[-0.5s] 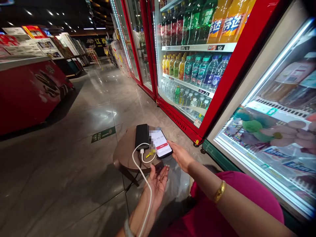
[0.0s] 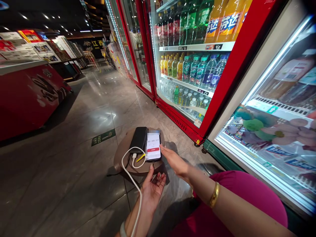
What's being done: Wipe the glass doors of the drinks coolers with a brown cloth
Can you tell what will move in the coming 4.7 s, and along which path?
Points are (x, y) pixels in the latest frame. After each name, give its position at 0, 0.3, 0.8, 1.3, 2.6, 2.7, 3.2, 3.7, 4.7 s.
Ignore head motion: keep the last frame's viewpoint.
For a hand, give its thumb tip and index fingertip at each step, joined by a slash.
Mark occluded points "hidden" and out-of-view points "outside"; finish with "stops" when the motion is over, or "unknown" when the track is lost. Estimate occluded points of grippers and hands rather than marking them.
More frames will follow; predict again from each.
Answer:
left hand: (154, 168)/(155, 172) (154, 168)/(156, 173) (230, 188)/(220, 182) unknown
right hand: (159, 147)/(156, 144) (156, 151)/(159, 145) outside unknown

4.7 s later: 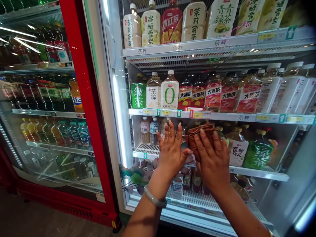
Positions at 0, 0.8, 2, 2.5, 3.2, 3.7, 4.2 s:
folded brown cloth: (203, 139) (230, 138) (263, 148) (256, 149) (256, 147) (258, 142) (274, 142)
left hand: (194, 152)/(180, 126) (218, 157)/(203, 130) (261, 171)/(240, 136) (257, 170)/(236, 134) (256, 169)/(236, 135) (233, 151)/(237, 133) (232, 150)/(237, 133)
right hand: (194, 150)/(197, 134) (215, 149)/(223, 131) (246, 157)/(263, 142) (238, 160)/(251, 146) (237, 159)/(251, 144) (238, 155)/(255, 138) (246, 151)/(270, 134)

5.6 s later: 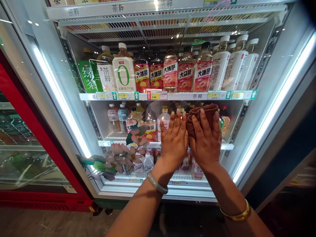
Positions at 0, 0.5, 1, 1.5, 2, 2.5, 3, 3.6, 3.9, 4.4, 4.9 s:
folded brown cloth: (203, 120) (216, 120) (236, 126) (225, 127) (237, 130) (237, 132) (249, 135) (256, 136) (246, 135) stops
left hand: (186, 132)/(185, 114) (194, 134)/(195, 116) (195, 133)/(195, 116) (203, 135)/(204, 118) (208, 141)/(212, 123) (214, 143)/(217, 125) (223, 148)/(227, 130) (224, 150)/(229, 132) (224, 149)/(228, 130) (218, 149)/(221, 132) (212, 146)/(213, 130)
right hand: (191, 133)/(196, 117) (200, 132)/(210, 113) (217, 134)/(231, 118) (211, 136)/(222, 121) (221, 137)/(239, 123) (222, 141)/(236, 127) (231, 143)/(246, 129) (238, 143)/(258, 129) (228, 145)/(244, 130) (225, 143)/(241, 128) (230, 141)/(244, 127)

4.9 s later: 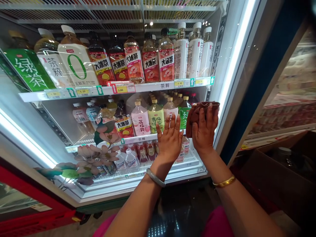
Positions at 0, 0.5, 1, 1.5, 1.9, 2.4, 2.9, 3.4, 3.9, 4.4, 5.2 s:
folded brown cloth: (202, 118) (200, 120) (179, 125) (168, 122) (176, 121) (154, 130) (159, 120) (152, 129) (138, 125) (146, 125) (113, 128)
left hand: (180, 132)/(179, 116) (173, 132)/(171, 116) (165, 134)/(164, 118) (154, 135)/(153, 119) (151, 135)/(148, 119) (139, 132)/(133, 117) (138, 134)/(131, 118) (135, 135)/(127, 120) (129, 138)/(121, 123) (119, 138)/(110, 122) (106, 142)/(96, 127)
right hand: (194, 124)/(201, 110) (189, 128)/(197, 114) (172, 135)/(173, 124) (160, 133)/(160, 120) (168, 130)/(170, 117) (148, 141)/(144, 129) (150, 130)/(152, 114) (149, 141)/(146, 128) (133, 137)/(129, 122) (140, 136)/(138, 119) (111, 141)/(101, 127)

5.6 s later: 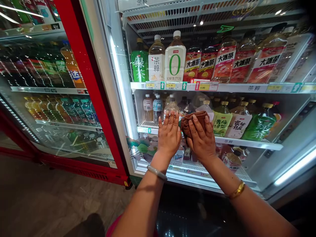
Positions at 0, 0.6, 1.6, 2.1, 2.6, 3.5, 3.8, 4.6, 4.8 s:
folded brown cloth: (195, 124) (183, 123) (167, 121) (155, 121) (151, 119) (146, 124) (151, 128) (173, 131) (185, 135)
left hand: (178, 128)/(178, 113) (167, 129)/(166, 114) (155, 129)/(154, 114) (146, 129)/(142, 115) (144, 130)/(140, 115) (151, 139)/(147, 125) (160, 142)/(151, 126) (179, 135)/(180, 121) (190, 141)/(191, 126)
right hand: (186, 135)/(189, 121) (176, 134)/(178, 120) (162, 133)/(160, 119) (153, 132)/(149, 119) (148, 129)/(144, 117) (147, 133)/(138, 123) (157, 141)/(150, 130) (191, 133)/(190, 121) (194, 135)/(194, 121)

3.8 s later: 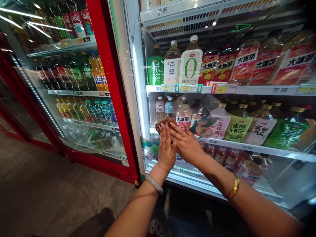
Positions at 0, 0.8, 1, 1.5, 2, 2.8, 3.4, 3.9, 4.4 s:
folded brown cloth: (166, 129) (188, 133) (201, 137) (219, 135) (230, 129) (223, 121) (230, 123) (224, 127) (222, 125)
left hand: (175, 143)/(167, 127) (194, 138)/(196, 123) (205, 144)/(208, 129) (225, 143)/(233, 127) (240, 140)/(243, 122) (232, 131)/(236, 113) (241, 133)/(246, 116) (234, 137)/(236, 120) (231, 134)/(233, 116)
right hand: (171, 142)/(165, 131) (207, 136)/(207, 123) (210, 138)/(211, 124) (231, 135)/(237, 121) (243, 133)/(257, 119) (241, 133)/(256, 119) stops

